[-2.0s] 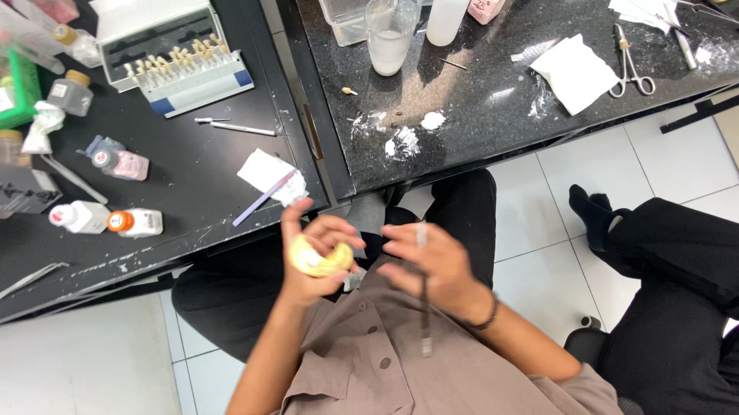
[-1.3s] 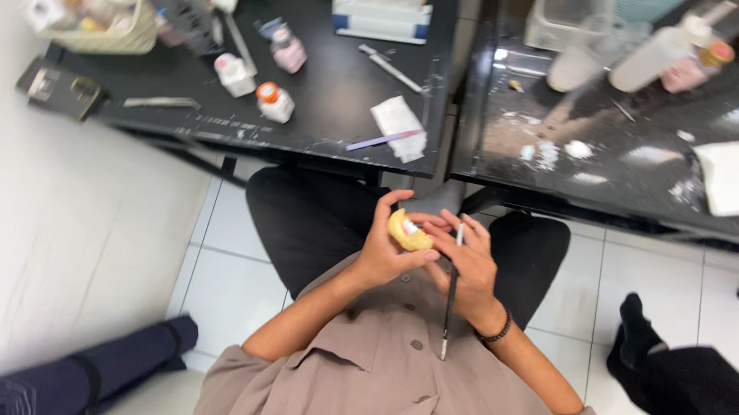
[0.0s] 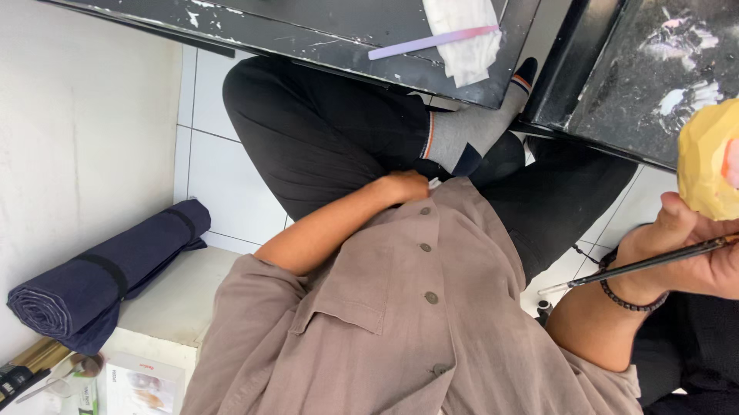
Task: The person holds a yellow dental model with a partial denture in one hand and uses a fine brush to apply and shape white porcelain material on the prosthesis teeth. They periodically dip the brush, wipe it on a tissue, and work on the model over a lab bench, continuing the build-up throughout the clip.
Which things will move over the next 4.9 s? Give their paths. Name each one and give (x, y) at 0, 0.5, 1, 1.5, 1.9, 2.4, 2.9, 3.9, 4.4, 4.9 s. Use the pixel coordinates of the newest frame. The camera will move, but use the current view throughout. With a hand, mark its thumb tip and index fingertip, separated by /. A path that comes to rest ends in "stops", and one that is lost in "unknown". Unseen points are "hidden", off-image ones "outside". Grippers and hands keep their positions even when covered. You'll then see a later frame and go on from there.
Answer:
yellow dental model with white teeth: (710, 159) (710, 200) (653, 161) (663, 127) (615, 135) (724, 187) outside (578, 115) (597, 156) (603, 155)
fine black-handled brush: (647, 263) (655, 288) (675, 242) (698, 214) (659, 217) outside outside (646, 195) (647, 210) (654, 211)
small thin metal pin: outside outside outside outside outside outside outside (551, 130) hidden hidden
left hand: (434, 199)/(427, 196) (464, 210)/(436, 213) (463, 197)/(442, 184) outside outside outside outside (542, 95)/(602, 85) (623, 131)/(646, 121) (639, 133)/(649, 117)
right hand: (684, 196)/(732, 183) (688, 216)/(728, 210) (636, 174)/(699, 173) (655, 149)/(712, 144) (613, 159)/(665, 145) (702, 203)/outside outside (591, 137)/(646, 122) (597, 153)/(632, 144) (597, 157)/(635, 146)

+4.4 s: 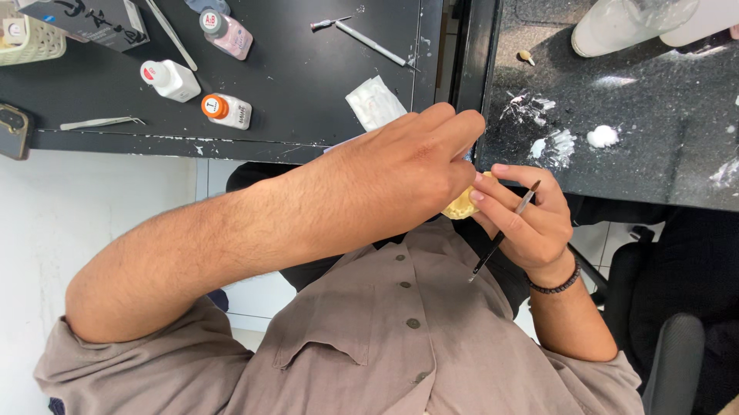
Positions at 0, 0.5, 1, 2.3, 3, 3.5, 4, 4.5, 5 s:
yellow dental model with white teeth: (464, 201) (466, 200) (468, 203) (468, 211) (477, 144) outside (446, 4) (443, 10) (444, 12)
fine black-handled brush: (505, 231) (507, 231) (502, 233) (529, 234) (556, 171) (572, 12) (522, 33) (514, 40) (513, 38)
small thin metal pin: hidden hidden hidden (470, 197) (492, 114) outside outside stops
left hand: (432, 191)/(440, 184) (443, 191)/(446, 181) (419, 205)/(429, 201) (451, 296)/(528, 182) (485, 215)/(546, 56) (488, 58)/outside (454, 42)/outside (453, 31)/outside (458, 33)/outside
right hand: (468, 198)/(476, 190) (468, 201)/(476, 191) (464, 204)/(472, 193) (472, 203)/(497, 190) (487, 155)/(510, 123) (506, 6)/outside (472, 24)/outside (468, 29)/outside (469, 27)/outside

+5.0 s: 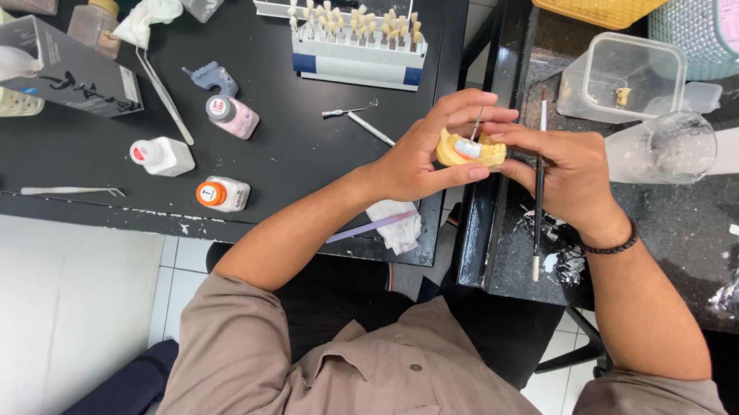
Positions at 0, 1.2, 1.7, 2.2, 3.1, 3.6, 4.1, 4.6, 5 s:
yellow dental model with white teeth: (470, 151) (484, 135) (481, 145) (486, 145) (470, 172) (473, 172) (475, 174) (477, 180) (461, 176)
fine black-handled brush: (539, 187) (544, 198) (548, 194) (552, 200) (542, 211) (546, 215) (551, 218) (550, 215) (537, 209)
crumpled white tissue: (147, 20) hidden hidden hidden (513, 88) (510, 104) (522, 137) (527, 147) (504, 159)
small thin metal pin: (476, 124) (498, 116) (494, 124) (501, 124) (480, 146) (481, 148) (486, 153) (486, 160) hidden
right hand: (492, 165)/(498, 133) (499, 154)/(517, 130) (502, 160)/(518, 137) (507, 164)/(524, 139) (493, 187)/(506, 156) (493, 190)/(506, 158) (493, 188)/(506, 150) (492, 191)/(506, 154) (491, 185)/(499, 162)

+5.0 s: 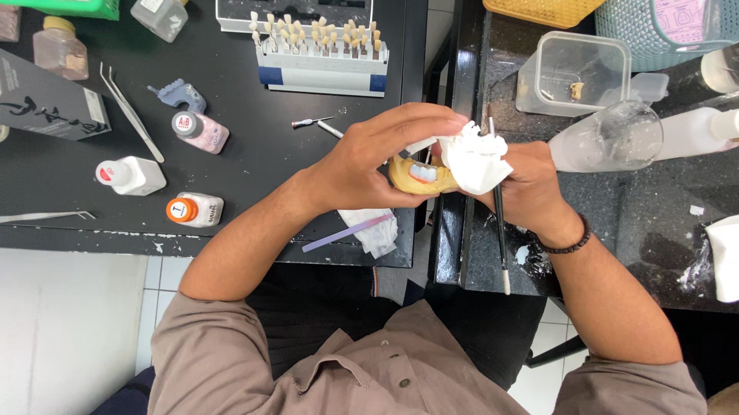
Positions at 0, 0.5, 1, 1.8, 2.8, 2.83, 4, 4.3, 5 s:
yellow dental model with white teeth: (423, 174) (412, 163) (399, 126) (399, 132) (392, 129) (391, 128) (397, 132) (403, 135) (402, 137)
fine black-handled brush: (498, 201) (485, 190) (559, 211) (607, 224) (612, 305) (559, 296) (507, 259) (474, 207) (676, 217)
crumpled white tissue: (471, 157) (452, 141) (433, 88) (431, 92) (419, 97) (418, 96) (426, 91) (433, 95) (433, 101)
left hand: (432, 194)/(459, 128) (427, 178)/(430, 114) (413, 139)/(404, 72) (412, 138)/(399, 80) (399, 134)/(386, 83) (398, 133)/(384, 84) (408, 142)/(393, 79) (418, 149)/(400, 79) (413, 154)/(395, 95)
right hand: (454, 181)/(459, 158) (441, 170)/(447, 142) (513, 157)/(490, 136) (565, 175)/(574, 169) (581, 245)/(572, 245) (525, 258)/(521, 258) (462, 225)/(463, 216) (439, 164)/(446, 160) (609, 189)/(619, 171)

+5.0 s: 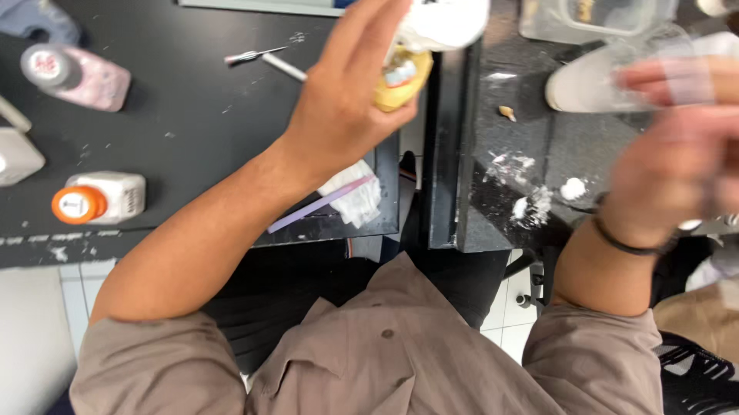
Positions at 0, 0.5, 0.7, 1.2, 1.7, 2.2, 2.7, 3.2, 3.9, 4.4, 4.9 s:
yellow dental model with white teeth: (402, 76) (428, 118) (482, 249) outside outside outside outside outside outside outside outside
fine black-handled brush: (702, 156) (593, 354) (539, 389) outside outside outside outside outside outside outside outside
crumpled white tissue: (445, 22) (482, 66) (552, 213) outside outside outside outside outside outside outside outside
left hand: (409, 98)/(400, 12) (436, 130)/(445, 50) (475, 250)/(507, 198) outside outside outside outside outside outside outside outside
right hand: (630, 128)/(641, 107) (575, 302)/(604, 301) (505, 325)/(535, 337) outside outside outside outside outside outside outside outside

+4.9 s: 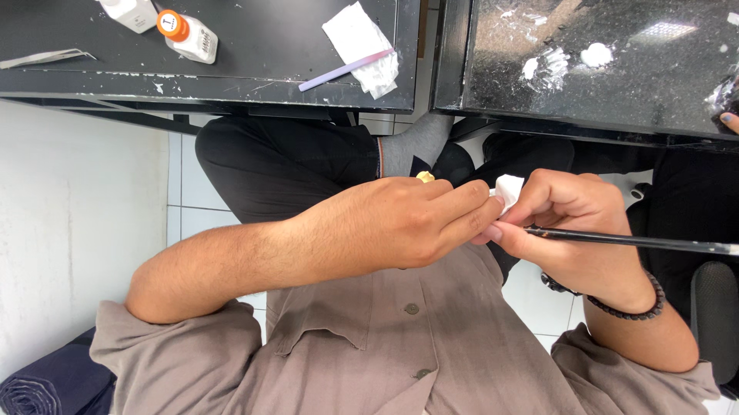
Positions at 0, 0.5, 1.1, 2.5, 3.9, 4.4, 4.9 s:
yellow dental model with white teeth: (425, 179) (426, 179) (425, 180) (427, 183) (430, 269) (433, 274) (434, 278)
fine black-handled brush: (612, 239) (611, 236) (609, 237) (607, 237) (583, 264) (587, 252) (587, 251)
crumpled white tissue: (507, 191) (507, 190) (504, 191) (505, 194) (477, 261) (487, 276) (491, 279)
left hand: (477, 242)/(495, 195) (472, 238)/(495, 192) (463, 230)/(491, 192) (463, 231)/(490, 197) (435, 279)/(477, 248) (447, 263)/(458, 249) (440, 261)/(461, 248)
right hand: (498, 227)/(512, 227) (497, 225)/(513, 227) (496, 226)/(512, 229) (496, 230)/(512, 232) (512, 266)/(529, 270) (492, 250)/(525, 259) (494, 255)/(523, 261)

